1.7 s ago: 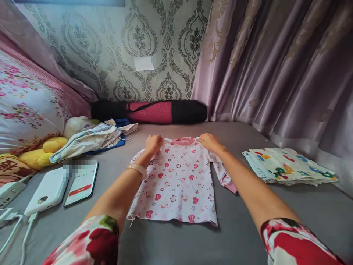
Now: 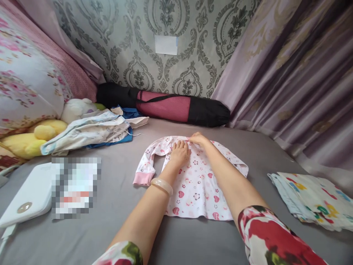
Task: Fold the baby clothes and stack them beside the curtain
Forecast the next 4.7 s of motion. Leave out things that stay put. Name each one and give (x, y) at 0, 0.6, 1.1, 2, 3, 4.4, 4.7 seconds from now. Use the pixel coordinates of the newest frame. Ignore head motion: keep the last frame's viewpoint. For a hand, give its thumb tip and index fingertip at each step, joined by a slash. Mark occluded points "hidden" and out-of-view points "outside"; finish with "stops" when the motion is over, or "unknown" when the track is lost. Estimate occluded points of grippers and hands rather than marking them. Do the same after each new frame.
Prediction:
left hand: (190, 150)/(187, 144) (190, 149)/(187, 143) (186, 149)/(183, 142) (190, 150)/(189, 145) (190, 151)/(187, 144) (233, 154)/(235, 153) (248, 162)/(247, 156)
right hand: (189, 141)/(190, 141) (189, 137)/(190, 136) (188, 134)/(186, 134) (195, 144)/(199, 139) (231, 174)/(233, 169) (246, 143)/(246, 152) (254, 145)/(257, 147)

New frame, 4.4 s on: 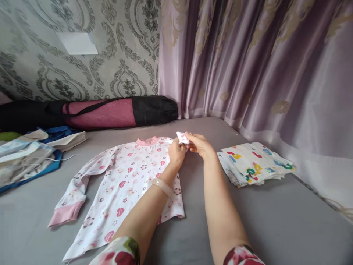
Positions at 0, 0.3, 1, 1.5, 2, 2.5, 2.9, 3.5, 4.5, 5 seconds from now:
pink and white patterned baby shirt: (138, 180) (138, 180) (137, 182) (137, 181) (138, 180) (138, 181) (140, 178) (151, 175) (140, 178) (143, 178)
left hand: (181, 144)/(184, 142) (194, 148)/(194, 142) (174, 144)/(178, 142) (182, 149)/(182, 143) (179, 148)/(180, 141) stops
right hand: (184, 131)/(187, 139) (190, 131)/(193, 132) unknown

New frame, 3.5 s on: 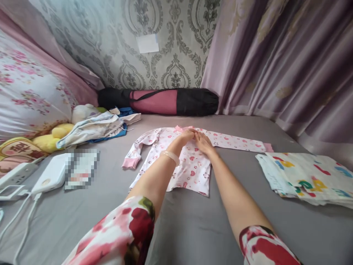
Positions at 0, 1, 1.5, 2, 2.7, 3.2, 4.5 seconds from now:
right hand: (196, 134)/(197, 132) (198, 139)/(198, 139) (196, 147)/(198, 140) (197, 148)/(198, 141) (191, 139)/(192, 132) (161, 134)/(158, 131) (188, 134)/(193, 128)

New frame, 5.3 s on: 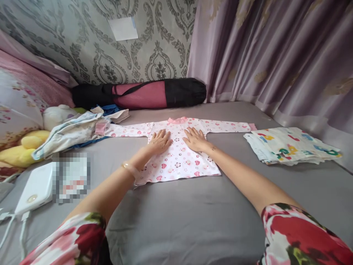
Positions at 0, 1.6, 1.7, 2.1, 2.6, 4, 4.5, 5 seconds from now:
pink and white patterned baby shirt: (176, 149) (173, 150) (172, 150) (170, 153) (170, 153) (180, 152) (184, 151) (180, 153)
left hand: (171, 140)/(170, 133) (197, 142)/(197, 137) (198, 142)/(196, 136) (198, 142)/(196, 136) (197, 142)/(197, 136) (208, 129)/(201, 122) (206, 129)/(205, 126) (170, 120)/(170, 122)
right hand: (184, 137)/(185, 130) (208, 132)/(206, 137) (214, 126)/(210, 129) (238, 123)/(240, 121) (235, 124)/(239, 123) unknown

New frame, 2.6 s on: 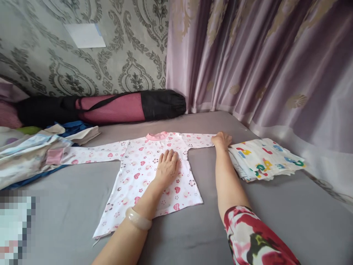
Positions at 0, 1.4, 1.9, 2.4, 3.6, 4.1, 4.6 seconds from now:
pink and white patterned baby shirt: (151, 172) (161, 171) (164, 172) (160, 174) (159, 174) (162, 174) (162, 173)
left hand: (178, 161)/(177, 153) (189, 144)/(182, 135) (187, 144)/(185, 141) (146, 138)/(147, 140) (135, 139)/(133, 135) (136, 144)/(137, 133) (132, 141)/(138, 135)

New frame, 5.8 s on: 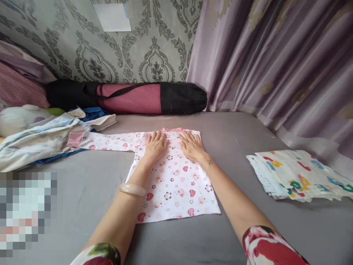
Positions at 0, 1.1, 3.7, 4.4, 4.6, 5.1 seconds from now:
pink and white patterned baby shirt: (174, 173) (175, 169) (170, 168) (167, 173) (171, 172) (172, 173)
left hand: (166, 140)/(165, 133) (158, 141)/(159, 137) (80, 127)/(73, 130) (151, 123)/(148, 122) (165, 130)/(162, 127) (180, 139)/(182, 132)
right hand: (182, 142)/(180, 134) (188, 140)/(191, 132) (122, 146)/(127, 137) (178, 133)/(173, 134) (185, 130)/(177, 133) (179, 128)/(179, 131)

